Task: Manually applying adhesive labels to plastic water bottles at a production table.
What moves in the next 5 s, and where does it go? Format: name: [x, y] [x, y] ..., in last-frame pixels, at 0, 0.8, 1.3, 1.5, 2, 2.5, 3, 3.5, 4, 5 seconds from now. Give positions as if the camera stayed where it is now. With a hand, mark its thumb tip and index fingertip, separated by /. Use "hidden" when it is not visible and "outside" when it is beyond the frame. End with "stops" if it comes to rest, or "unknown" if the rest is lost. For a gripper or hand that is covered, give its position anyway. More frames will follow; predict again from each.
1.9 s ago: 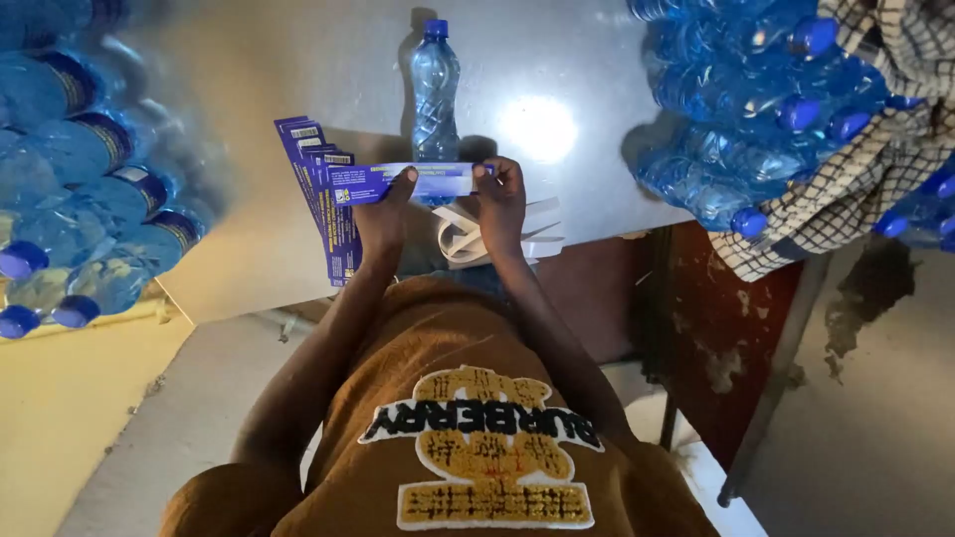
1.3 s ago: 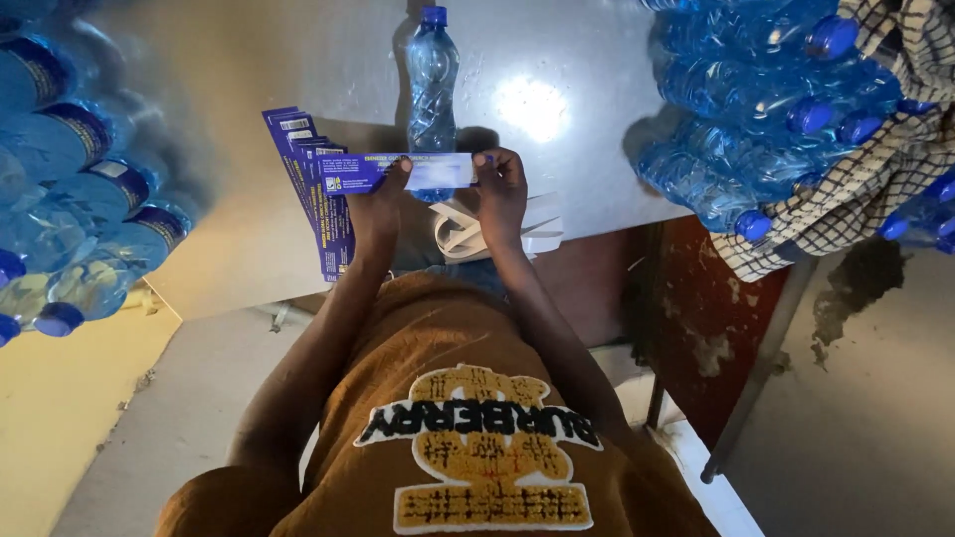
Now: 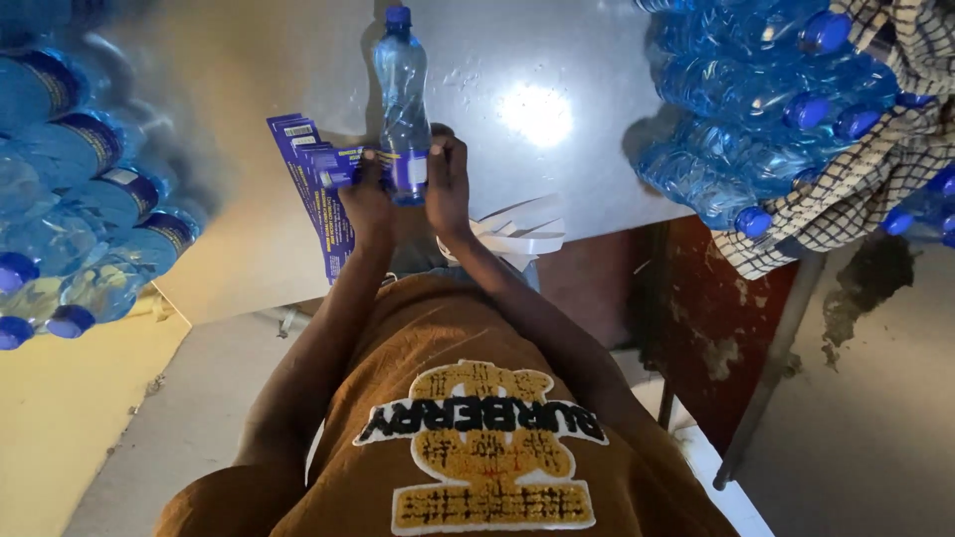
blue plastic water bottle: [403, 104] [409, 127] [482, 168] [500, 196] [424, 152] [76, 55] [23, 89] [26, 77] stops
purple adhesive label: [379, 169] [366, 169] [433, 231] [451, 253] [405, 191] hidden hidden hidden hidden hidden
purple adhesive label: hidden hidden hidden hidden hidden [336, 215] [336, 215] [334, 219] [331, 241] [380, 266]
left hand: [374, 148]/[379, 157] [384, 155]/[359, 152] [448, 221]/[409, 179] [451, 232]/[423, 197] [434, 205]/[362, 141] [136, 27]/[22, 30] [115, 69]/[8, 99] [234, 119]/[189, 101] [330, 161]/[348, 147] [400, 230]/[372, 219]
right hand: [438, 138]/[429, 134] [403, 82]/[388, 90] [563, 100]/[451, 107] [580, 120]/[467, 121] [456, 169]/[457, 71] [330, 180]/[334, 114] [326, 166]/[317, 103] [328, 134]/[324, 137] [337, 154]/[329, 155] [405, 209]/[400, 217]

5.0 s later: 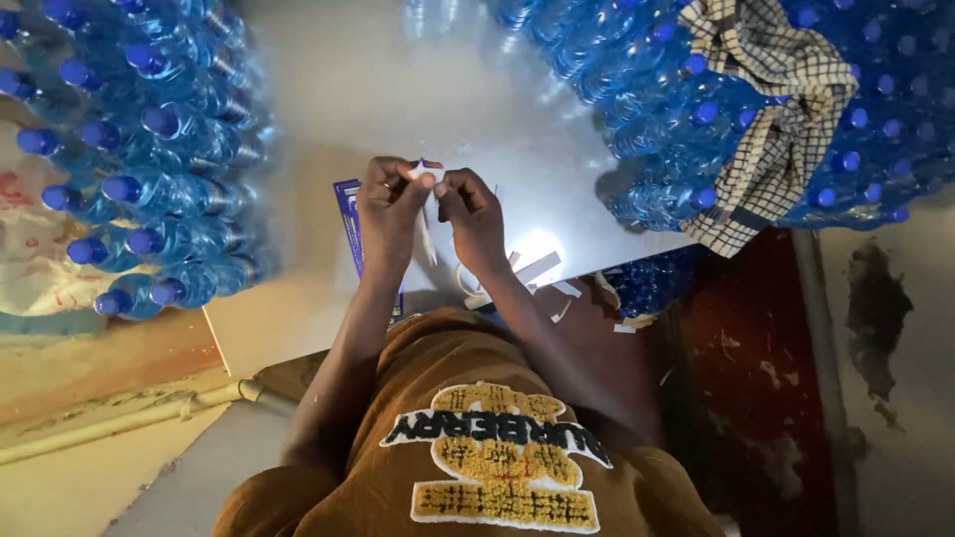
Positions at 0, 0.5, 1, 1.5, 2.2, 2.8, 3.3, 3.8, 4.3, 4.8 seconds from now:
blue plastic water bottle: hidden hidden hidden hidden hidden hidden [667, 202] [679, 203] [507, 208] [483, 200]
purple adhesive label: [424, 201] [610, 218] [563, 228] [480, 241] [404, 118] [484, 163] [592, 211] [599, 310] [515, 199] [462, 240]
bunch of white backing strips: [507, 274] [507, 274] [507, 274] [507, 274] [487, 259] [533, 316] hidden hidden hidden hidden
left hand: [438, 170]/[418, 176] [481, 268]/[474, 264] [550, 223]/[558, 224] [480, 184]/[482, 179] [354, 123]/[360, 111] [487, 186]/[497, 175] [573, 284]/[585, 264] [669, 224]/[671, 181] [528, 235]/[505, 202] [466, 228]/[451, 229]
right hand: [439, 185]/[435, 195] [729, 186]/[722, 189] [555, 220]/[555, 201] [559, 218]/[553, 215] [461, 292]/[468, 251] [539, 344]/[547, 336] [584, 275]/[597, 274] [644, 347]/[643, 349] [564, 230]/[562, 236] [514, 246]/[522, 258]

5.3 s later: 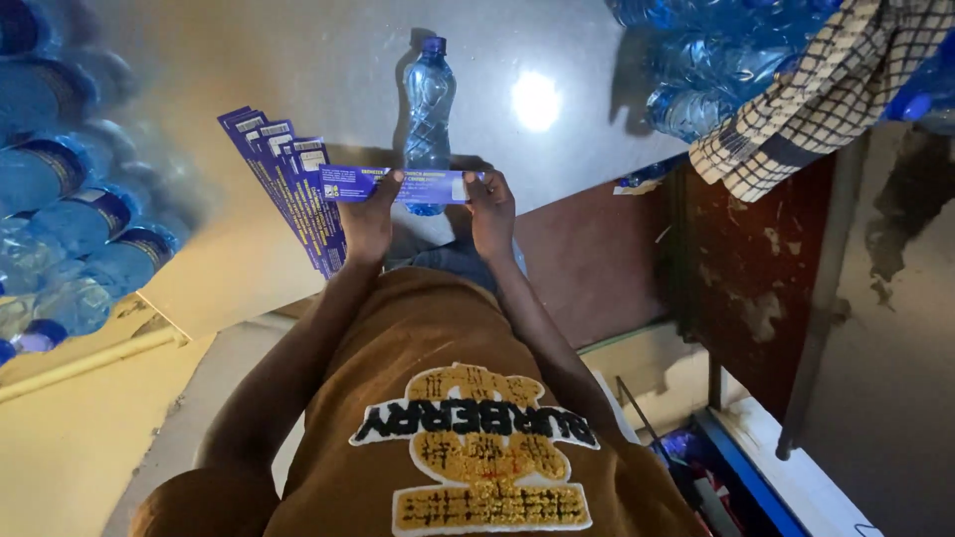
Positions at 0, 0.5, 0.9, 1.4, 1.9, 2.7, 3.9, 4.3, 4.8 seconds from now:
blue plastic water bottle: [428, 122] [428, 122] [428, 122] [428, 122] [420, 121] [400, 134] [444, 235] [446, 266] [288, 247]
purple adhesive label: [398, 186] [400, 185] [398, 184] [398, 186] [382, 178] [374, 182] [384, 272] [401, 297] [301, 247]
left hand: [401, 177]/[377, 168] [401, 177]/[377, 168] [401, 177]/[382, 168] [420, 196]/[401, 181] [375, 183]/[370, 164] [369, 174]/[388, 158] [412, 279]/[372, 249] [371, 248]/[370, 245] [349, 238]/[269, 208]
right hand: [466, 171]/[476, 190] [468, 170]/[473, 189] [467, 170]/[475, 186] [443, 192]/[461, 164] [452, 162]/[443, 145] [404, 170]/[396, 129] [571, 152]/[454, 137] [547, 181]/[450, 174] [342, 245]/[294, 154]

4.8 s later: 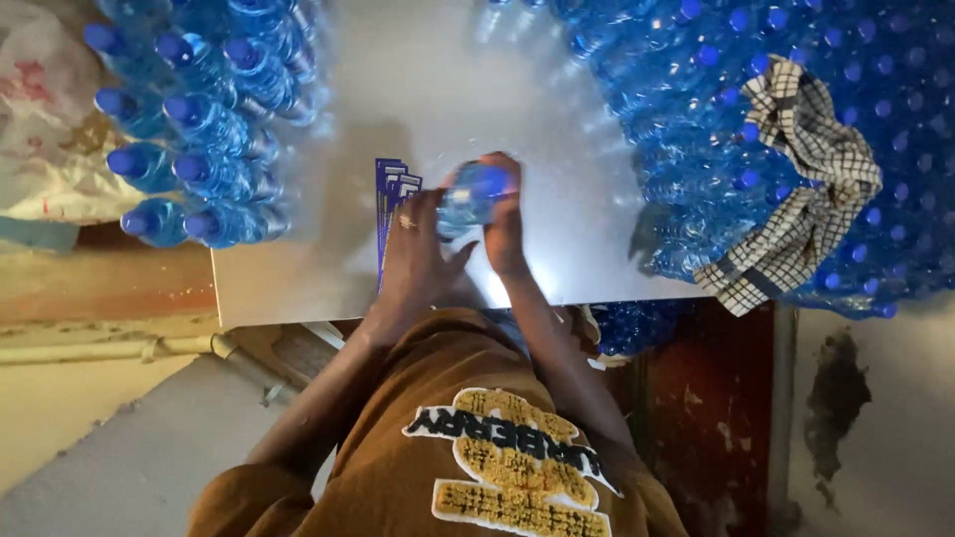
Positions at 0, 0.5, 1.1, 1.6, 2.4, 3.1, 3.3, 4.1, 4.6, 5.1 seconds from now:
blue plastic water bottle: [469, 201] [274, 141] [282, 127] [282, 127] [282, 127] [282, 127] [282, 127] [282, 127] [282, 127] hidden
purple adhesive label: [410, 246] [410, 246] [403, 254] [441, 201] [572, 208] [600, 267] [589, 272] [504, 94] [584, 235] [583, 281]
left hand: [466, 241]/[442, 189] [302, 142]/[241, 132] [362, 197]/[343, 178] [455, 171]/[439, 160] [463, 185]/[455, 188] [588, 263]/[592, 267] [569, 260]/[578, 268] [509, 151]/[510, 147] [571, 232]/[572, 205] [637, 112]/[620, 82]
right hand: [517, 203]/[488, 157] [418, 217]/[431, 178] [423, 208]/[422, 207] [476, 194]/[474, 193] [640, 230]/[660, 232] [614, 270]/[606, 262] [594, 268]/[592, 265] [573, 340]/[589, 333] [611, 285]/[618, 288] [624, 318]/[621, 316]

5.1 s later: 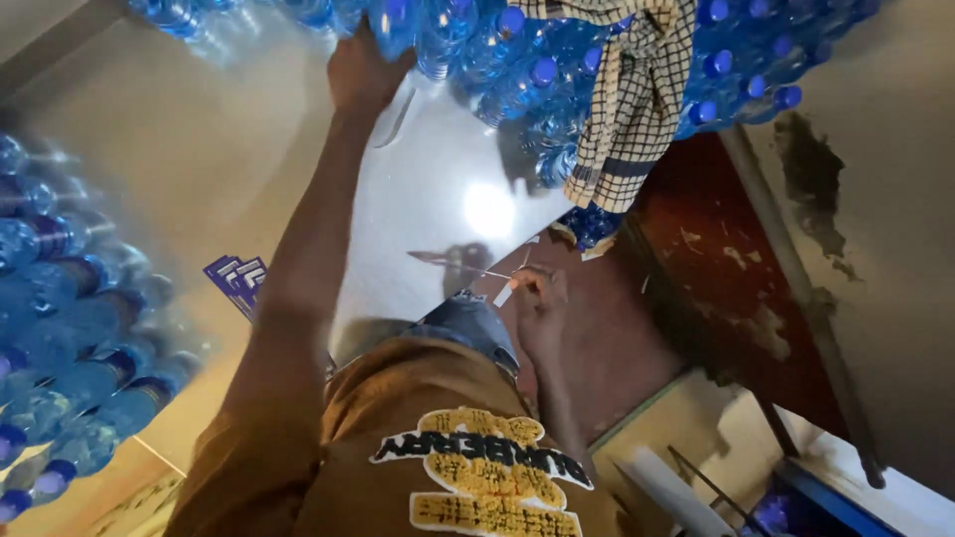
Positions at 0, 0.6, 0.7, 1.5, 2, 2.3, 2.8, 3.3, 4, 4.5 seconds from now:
blue plastic water bottle: [392, 27] [380, 240] [377, 239] [377, 239] [377, 239] [377, 239] [377, 239] [377, 239] [377, 239] [360, 249]
purple adhesive label: [463, 265] [347, 247] [366, 258] [360, 288] [363, 292] [363, 291] [363, 289] [361, 287] [353, 293] [342, 298]
left hand: [414, 50]/[378, 27] [402, 254]/[395, 244] [399, 283]/[387, 267] [360, 280]/[337, 279] [358, 290]/[344, 289] [361, 286]/[345, 285] [358, 280]/[343, 280] [358, 280]/[347, 279] [352, 280]/[352, 280] [343, 297]/[344, 297]
right hand: [516, 283]/[513, 282] [416, 234]/[420, 236] [413, 243]/[416, 247] [422, 259]/[425, 269] [424, 261]/[425, 269] [421, 259]/[424, 269] [425, 259]/[427, 267] [416, 261]/[423, 265] [392, 286]/[402, 276] [385, 276]/[385, 276]

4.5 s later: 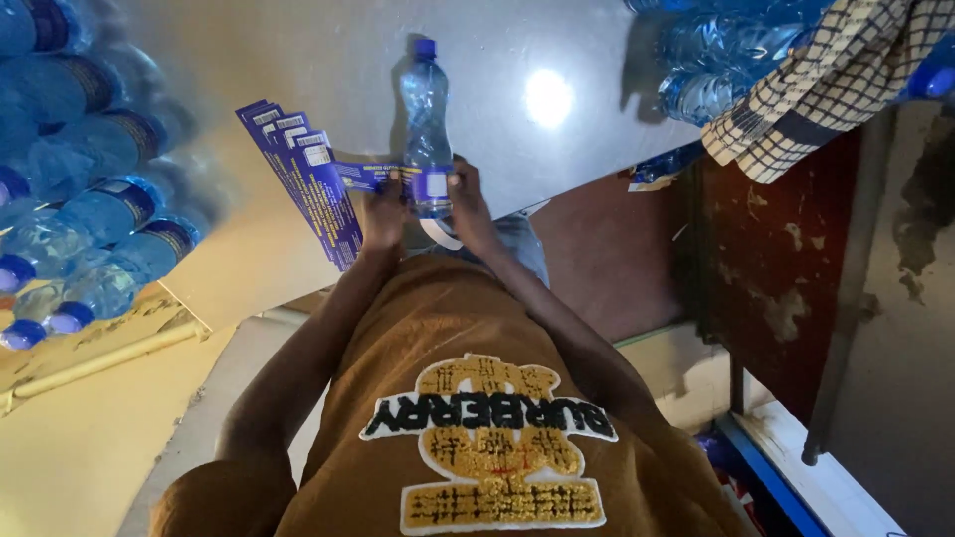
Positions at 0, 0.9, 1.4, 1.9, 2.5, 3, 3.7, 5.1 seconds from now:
blue plastic water bottle: [427, 128] [406, 113] [444, 118] [467, 202] [384, 185] [179, 209] [136, 216] [136, 216]
purple adhesive label: [395, 182] [370, 173] [378, 189] [421, 263] [359, 218] hidden hidden hidden
purple adhesive label: [330, 197] [330, 197] [330, 197] [330, 197] [330, 197] [330, 197] [335, 192] [338, 180]
left hand: [397, 181]/[398, 182] [377, 168]/[373, 172] [412, 190]/[379, 156] [398, 213]/[395, 215] [412, 230]/[335, 179] [208, 184]/[146, 205] [219, 210]/[152, 237] [330, 175]/[340, 177]
right hand: [451, 171]/[447, 167] [361, 84]/[385, 79] [523, 64]/[417, 54] [572, 111]/[450, 124] [447, 173]/[367, 119] [283, 266]/[267, 205] [337, 158]/[332, 133] [315, 202]/[318, 161]

